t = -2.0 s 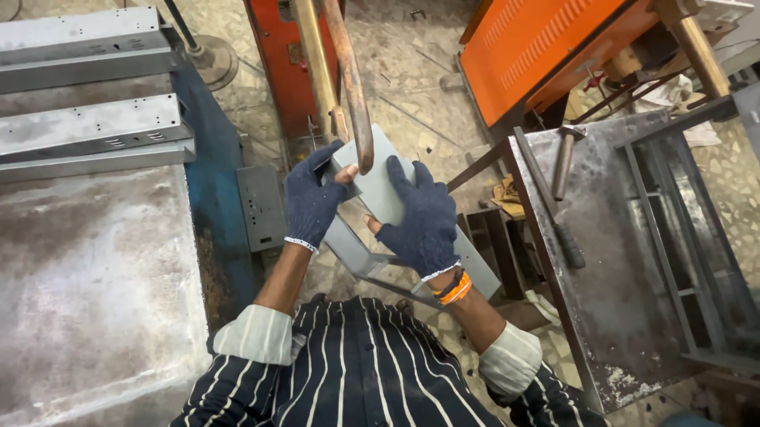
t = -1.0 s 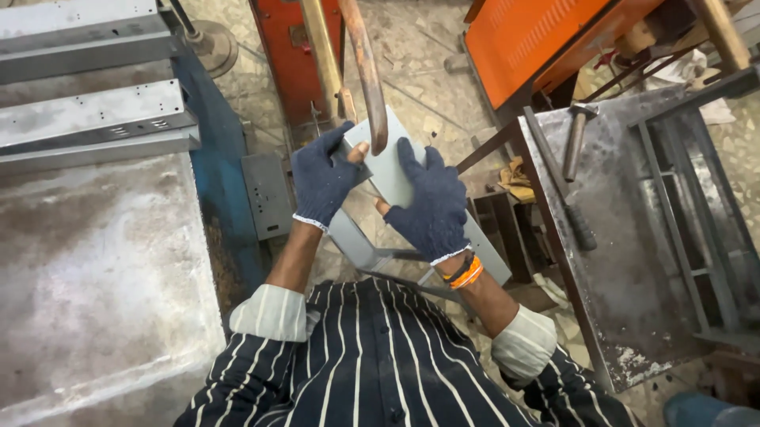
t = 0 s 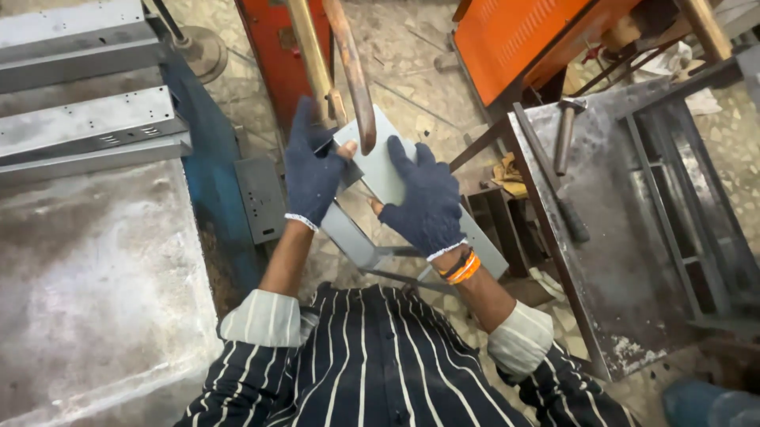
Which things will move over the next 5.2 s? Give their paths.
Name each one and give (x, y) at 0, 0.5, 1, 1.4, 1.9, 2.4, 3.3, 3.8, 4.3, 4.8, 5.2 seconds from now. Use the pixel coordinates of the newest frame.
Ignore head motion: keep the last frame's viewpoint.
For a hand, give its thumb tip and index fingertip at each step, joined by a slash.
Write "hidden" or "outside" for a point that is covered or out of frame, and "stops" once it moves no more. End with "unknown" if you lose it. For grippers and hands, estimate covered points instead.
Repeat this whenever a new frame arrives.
left hand: (352, 144)/(314, 103) (334, 141)/(333, 119) (335, 141)/(341, 115) (336, 131)/(340, 109) (327, 148)/(335, 125) (324, 151)/(339, 134) (328, 149)/(329, 128) (359, 177)/(333, 131) (367, 171)/(328, 131) (371, 170)/(338, 128) (368, 173)/(338, 130)

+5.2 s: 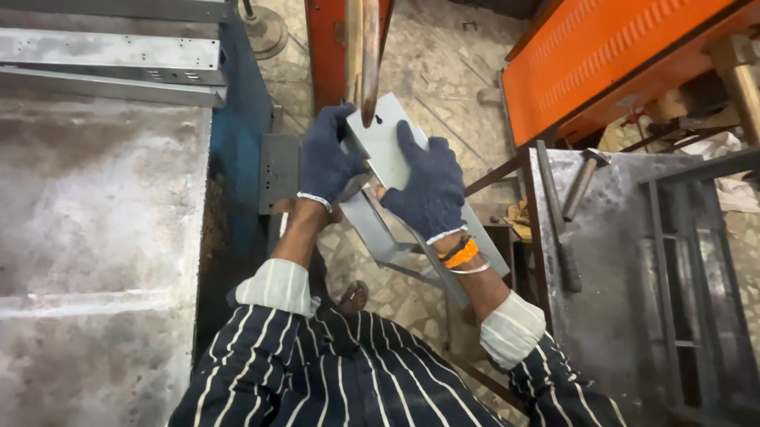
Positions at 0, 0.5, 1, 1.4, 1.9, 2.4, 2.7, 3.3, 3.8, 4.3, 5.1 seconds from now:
gray sheet-metal frame: (408, 202) (408, 202) (409, 208) (411, 205) (405, 192) (403, 195) (403, 182) (440, 173) (446, 172) (431, 186) (406, 225)
left hand: (371, 158)/(350, 109) (369, 164)/(351, 114) (369, 169)/(352, 119) (373, 168)/(353, 120) (370, 156)/(349, 110) (367, 155)/(346, 113) (365, 151)/(344, 102) (387, 164)/(349, 124) (391, 169)/(351, 136) (388, 164)/(348, 120) (378, 183)/(362, 131)
right hand: (377, 189)/(403, 121) (376, 190)/(404, 124) (376, 195)/(404, 135) (380, 200)/(408, 132) (372, 177)/(402, 117) (373, 186)/(399, 119) (374, 177)/(397, 111) (408, 181)/(400, 115) (414, 183)/(401, 120) (401, 192)/(401, 129) (380, 211)/(421, 142)

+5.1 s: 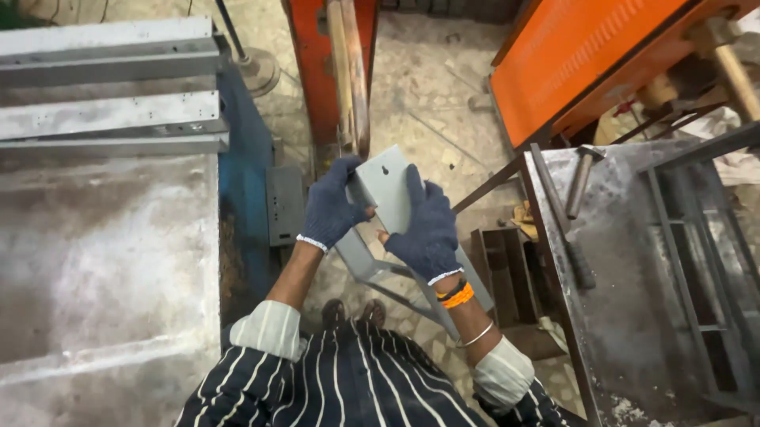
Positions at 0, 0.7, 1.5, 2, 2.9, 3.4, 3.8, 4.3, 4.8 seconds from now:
gray sheet-metal frame: (410, 243) (427, 277) (362, 245) (333, 246) (329, 245) (287, 299) (284, 283) (297, 226) (300, 222)
small flat metal strip: (357, 193) (312, 184) (261, 173) (356, 181) (196, 175) (281, 206) (263, 195) (265, 146) (269, 146)
left hand: (378, 206)/(358, 157) (344, 240)/(351, 203) (253, 185)/(262, 199) (347, 209)/(343, 203) (189, 192)/(205, 208) (275, 218)/(281, 235) (257, 207)/(266, 226) (258, 157)/(274, 175) (262, 160)/(280, 179)
right hand: (383, 232)/(416, 163) (387, 274)/(415, 202) (441, 274)/(485, 169) (388, 245)/(394, 203) (414, 246)/(432, 239) (374, 254)/(365, 240) (361, 219)/(354, 201) (330, 199)/(347, 129) (335, 200)/(343, 132)

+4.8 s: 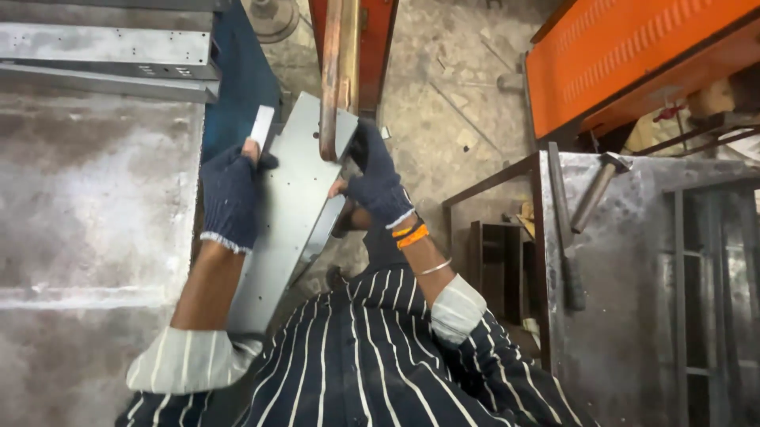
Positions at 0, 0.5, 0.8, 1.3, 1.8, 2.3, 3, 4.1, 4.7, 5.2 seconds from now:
small flat metal strip: (260, 128) (306, 203) (368, 181) (368, 141) (364, 134) (364, 133) hidden (360, 145) (358, 148) hidden
left hand: (251, 143)/(270, 165) (293, 203)/(293, 193) (291, 172)/(268, 124) (296, 169)/(279, 133) (294, 161)/(288, 131) (295, 155)/(289, 129) (285, 147)/(286, 129) (280, 155)/(282, 139) stops
right hand: (326, 195)/(346, 121) (313, 209)/(325, 180) (368, 191)/(369, 181) (389, 170)/(379, 134) (363, 131)/(356, 120) (338, 188)/(357, 118) (322, 163)/(354, 122) (348, 158)/(347, 128) (352, 150)/(346, 134) (321, 200)/(347, 131)

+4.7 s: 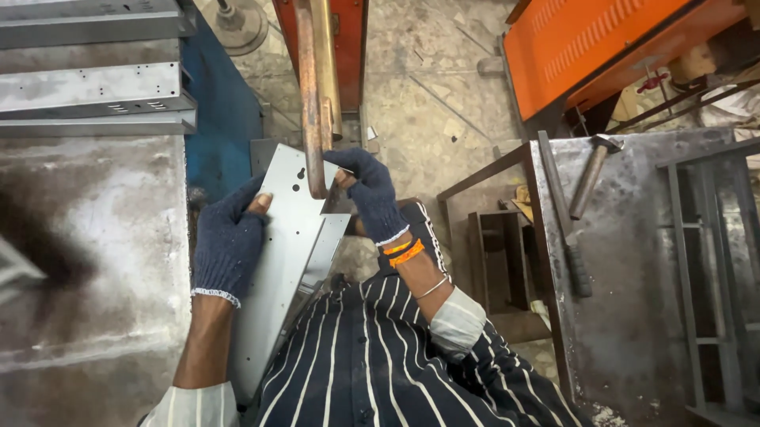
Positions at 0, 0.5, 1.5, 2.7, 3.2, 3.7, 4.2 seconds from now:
gray sheet-metal frame: (279, 261) (279, 264) (281, 252) (221, 235) (230, 237) (276, 290) (341, 321)
left hand: (267, 196)/(263, 178) (266, 197)/(265, 177) (273, 180)/(272, 163) (260, 155)/(236, 175) (262, 152)/(241, 181) (261, 188)/(255, 210) (330, 223)/(317, 261)
right hand: (337, 173)/(328, 159) (313, 231)/(328, 159) (324, 201)/(342, 150) (317, 234)/(333, 175) (334, 230)/(339, 179) (359, 219)/(361, 189) (424, 255)/(421, 238)

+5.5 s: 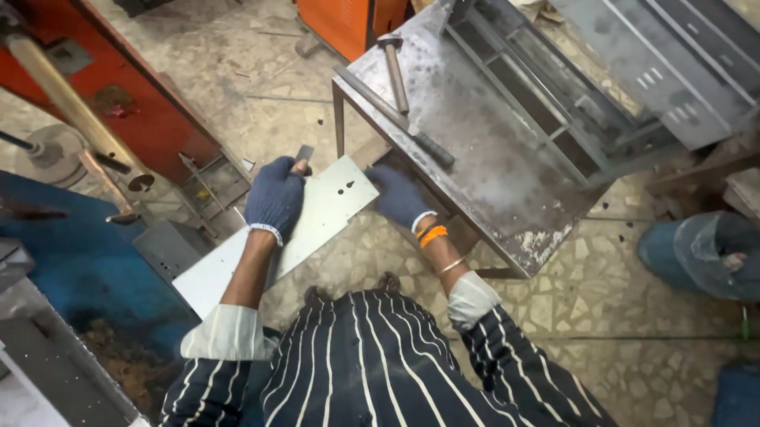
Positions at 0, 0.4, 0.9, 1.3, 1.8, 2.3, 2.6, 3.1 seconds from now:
gray sheet-metal frame: (283, 235) (263, 206) (359, 197) (443, 125) (520, 101) (515, 64) (514, 57) (519, 50)
small flat metal strip: (303, 157) (276, 121) (265, 101) (297, 58) (306, 58) (324, 57) (322, 64) (328, 65)
left hand: (301, 162)/(305, 172) (282, 128)/(282, 139) (269, 103)/(270, 102) (306, 60)/(315, 65) (308, 59)/(315, 66) (328, 58)/(335, 69) (324, 63)/(333, 75) (335, 65)/(343, 83)
right hand: (378, 182)/(367, 170) (347, 217)/(352, 199) (342, 202)/(361, 180) (430, 113)/(441, 92) (474, 20)/outside (447, 11)/outside (459, 27)/(473, 11) (466, 6)/outside

